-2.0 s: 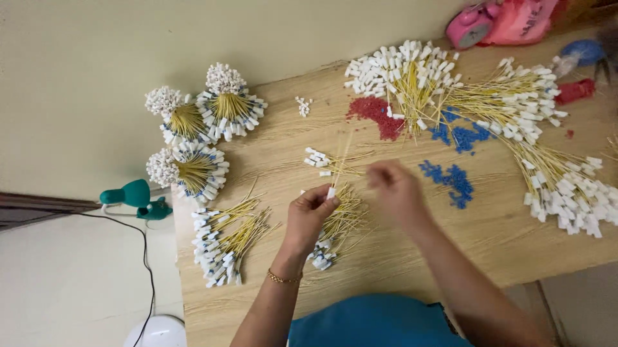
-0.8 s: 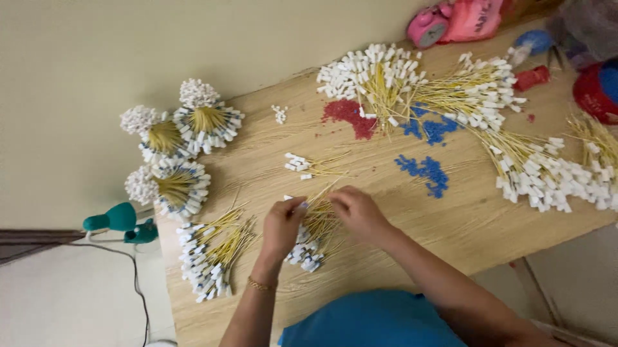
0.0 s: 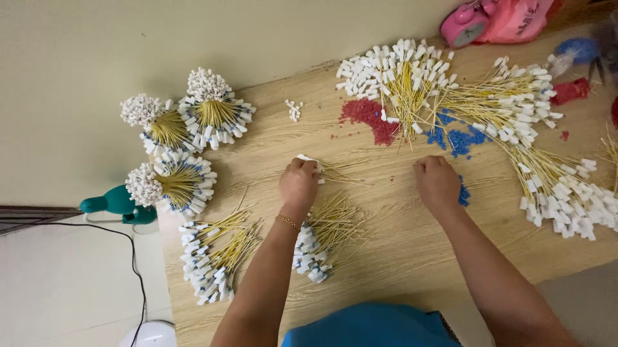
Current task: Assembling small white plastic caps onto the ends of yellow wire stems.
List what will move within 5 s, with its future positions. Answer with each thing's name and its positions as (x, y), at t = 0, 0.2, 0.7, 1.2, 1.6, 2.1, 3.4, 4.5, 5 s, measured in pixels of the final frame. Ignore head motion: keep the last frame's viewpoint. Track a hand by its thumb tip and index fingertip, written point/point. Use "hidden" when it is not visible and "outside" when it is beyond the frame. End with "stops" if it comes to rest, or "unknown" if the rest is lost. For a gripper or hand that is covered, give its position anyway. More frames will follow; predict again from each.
yellow wire with white cap: hidden (334, 180) (346, 168) (354, 181) (351, 181) (341, 184) hidden hidden hidden
yellow wire with white cap: hidden hidden (318, 179) (318, 179) (318, 179) (318, 179) (311, 178) (364, 177) (363, 177)
left hand: (316, 171)/(314, 165) (320, 172)/(318, 168) (333, 191)/(341, 183) (348, 211)/(351, 196) (346, 209)/(350, 196) (327, 206)/(330, 194) (303, 177)/(302, 169) (359, 214)/(358, 192) (357, 213)/(357, 197)
right hand: (416, 167)/(422, 166) (405, 170)/(409, 169) (352, 190)/(350, 185) (351, 202)/(349, 197) (354, 208)/(346, 194) (346, 206)/(339, 193) (416, 159)/(421, 160) (367, 203)/(363, 194) (362, 205)/(360, 198)

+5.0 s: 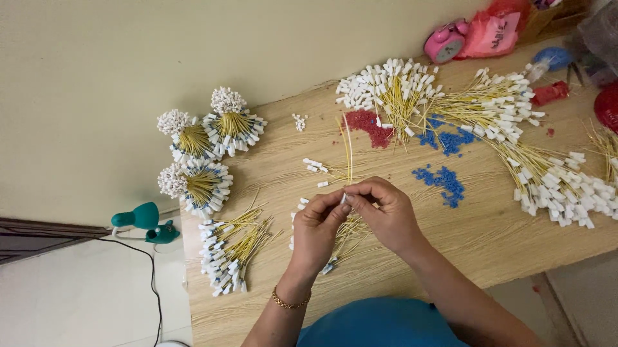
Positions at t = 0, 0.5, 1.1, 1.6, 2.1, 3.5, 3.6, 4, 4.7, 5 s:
yellow wire with white cap: (349, 173) (334, 176) (312, 198) hidden hidden hidden hidden hidden hidden hidden
yellow wire with white cap: (334, 181) (334, 181) (334, 181) (328, 178) (332, 170) (355, 182) (352, 182) (326, 211) hidden hidden
left hand: (347, 208)/(347, 194) (328, 203)/(329, 194) (304, 203)/(304, 194) (321, 188)/(318, 183) (336, 198)/(336, 190) (347, 206)/(349, 195) (345, 206)/(346, 196) (321, 220)/(318, 215) (307, 182)/(306, 176) (311, 190)/(306, 186)
right hand: (350, 200)/(348, 193) (337, 207)/(329, 192) (409, 175)/(413, 169) (406, 169)/(410, 169) (355, 193)/(352, 187) (353, 204)/(349, 194) (351, 204)/(347, 196) (368, 206)/(363, 197) (418, 186)/(417, 179) (414, 188)/(415, 185)

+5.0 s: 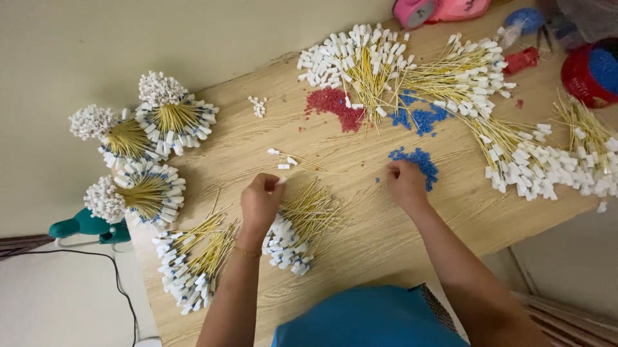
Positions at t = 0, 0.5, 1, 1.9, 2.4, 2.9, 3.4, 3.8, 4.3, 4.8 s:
yellow wire with white cap: (292, 174) (297, 183) (322, 175) (323, 181) (292, 199) hidden hidden hidden hidden hidden
yellow wire with white cap: (295, 167) (295, 167) (295, 167) (295, 167) (295, 167) (293, 170) (289, 187) (305, 186) (321, 191) (320, 196)
left hand: (283, 184)/(276, 180) (294, 207)/(293, 195) (317, 206)/(317, 191) (316, 206)/(315, 191) (286, 206)/(279, 193) (279, 173)/(276, 167) (283, 198)/(279, 196) (305, 208)/(304, 195) (319, 219)/(318, 205) (317, 215)/(319, 202)
right hand: (390, 171)/(391, 168) (374, 178)/(379, 176) (317, 200)/(316, 196) (323, 208)/(313, 198) (376, 191)/(374, 180) (391, 167)/(389, 156) (377, 168)/(382, 164) (365, 177)/(364, 173) (324, 207)/(323, 202) (324, 214)/(317, 204)

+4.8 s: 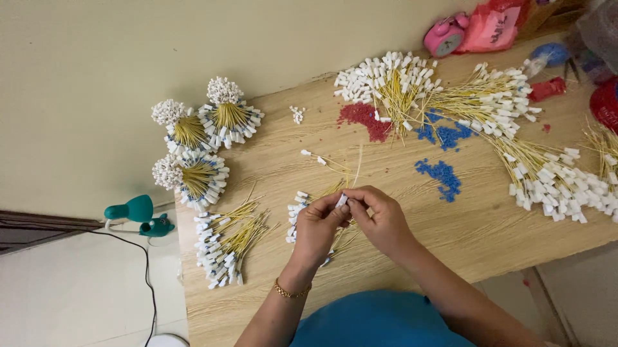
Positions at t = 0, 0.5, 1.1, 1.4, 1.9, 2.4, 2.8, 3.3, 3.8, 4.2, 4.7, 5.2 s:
yellow wire with white cap: (351, 183) (325, 208) hidden hidden hidden hidden hidden hidden hidden hidden hidden hidden
yellow wire with white cap: (335, 168) (335, 168) (331, 174) (326, 180) (326, 163) (359, 174) (365, 178) (340, 197) hidden hidden hidden hidden
yellow wire with white cap: (321, 157) (321, 157) (321, 157) (321, 157) (321, 157) (321, 157) (321, 157) (321, 157) (321, 157) (318, 168) (337, 154) (369, 175)
left hand: (344, 207)/(346, 195) (317, 221)/(316, 208) (317, 173)/(319, 167) (315, 180)/(314, 175) (317, 186)/(316, 179) (349, 201)/(350, 195) (349, 207)/(351, 197) (324, 205)/(322, 204) (310, 178)/(308, 167) (309, 169)/(308, 165) (328, 185)/(329, 175) (360, 214)/(357, 195)
right hand: (351, 203)/(346, 194) (382, 201)/(381, 192) (416, 174)/(417, 168) (412, 181)/(415, 174) (396, 179)/(401, 180) (355, 193)/(355, 187) (355, 201)/(355, 195) (352, 202)/(348, 197) (418, 173)/(421, 167) (418, 181)/(422, 179) (364, 191)/(361, 186) (365, 198)/(361, 194)

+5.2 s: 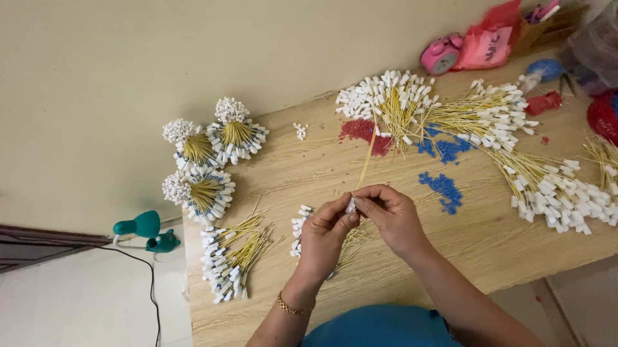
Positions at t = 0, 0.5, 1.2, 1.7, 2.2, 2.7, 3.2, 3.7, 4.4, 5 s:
yellow wire with white cap: (362, 178) (361, 179) (318, 206) hidden hidden hidden hidden hidden hidden hidden
loose bunch of capped yellow wires: (342, 240) (342, 240) (342, 240) (323, 225) (335, 242) (328, 247) (321, 241) (331, 246) (350, 235) (359, 239)
left hand: (355, 218)/(353, 199) (352, 207)/(354, 194) (306, 208)/(309, 202) (336, 228)/(320, 203) (345, 242)/(327, 223) (334, 247)/(314, 234) (325, 248)/(319, 236) (339, 257)/(314, 246) (345, 244)/(323, 216) (310, 233)/(282, 209)
right hand: (360, 201)/(356, 197) (361, 203)/(354, 193) (361, 258)/(366, 266) (344, 239)/(341, 239) (349, 256)/(339, 250) (341, 240)/(334, 239) (333, 210)/(329, 201) (353, 187)/(344, 173) (320, 148)/(314, 137) (361, 181)/(355, 168)

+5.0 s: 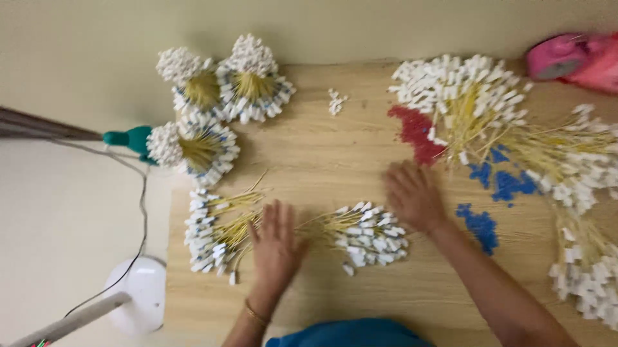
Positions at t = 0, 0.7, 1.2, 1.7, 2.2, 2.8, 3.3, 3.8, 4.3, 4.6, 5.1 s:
loose bunch of capped yellow wires: (359, 235) (359, 235) (345, 227) (355, 214) (347, 215) (349, 215) (355, 198) (346, 206) stops
loose bunch of capped yellow wires: (222, 231) (201, 238) (205, 249) (217, 273) (323, 266) (332, 250) (339, 231) (341, 238) stops
yellow wire with white cap: hidden hidden hidden hidden (219, 273) (218, 251) (321, 244) hidden hidden hidden hidden
small heap of white caps: (336, 101) (336, 101) (336, 101) (336, 101) (336, 101) (336, 101) (336, 101) (331, 112) (266, 165) (238, 230) (237, 244)
tied bundle of capped yellow wires: (196, 149) (196, 149) (196, 149) (196, 149) (196, 149) (196, 149) (196, 149) (196, 149) (196, 149) (196, 149) (176, 172)
left hand: (309, 241)/(286, 206) (233, 245)/(221, 212) (220, 229)/(219, 218) (216, 243)/(216, 238) (310, 232)/(316, 223) (224, 263)/(201, 257) (306, 259)/(301, 255) (322, 291)/(318, 268) (247, 264)/(242, 251) (215, 280)/(202, 269) (221, 271)/(204, 261)
right hand: (387, 196)/(385, 177) (334, 182)/(331, 164) (315, 241)/(325, 203) (324, 237)/(328, 208) (342, 222)/(338, 203) (312, 271)/(313, 242) (334, 216)/(333, 195) (314, 119)/(318, 104) (261, 177)/(258, 154) (236, 237)/(228, 217) (165, 191)/(165, 137)

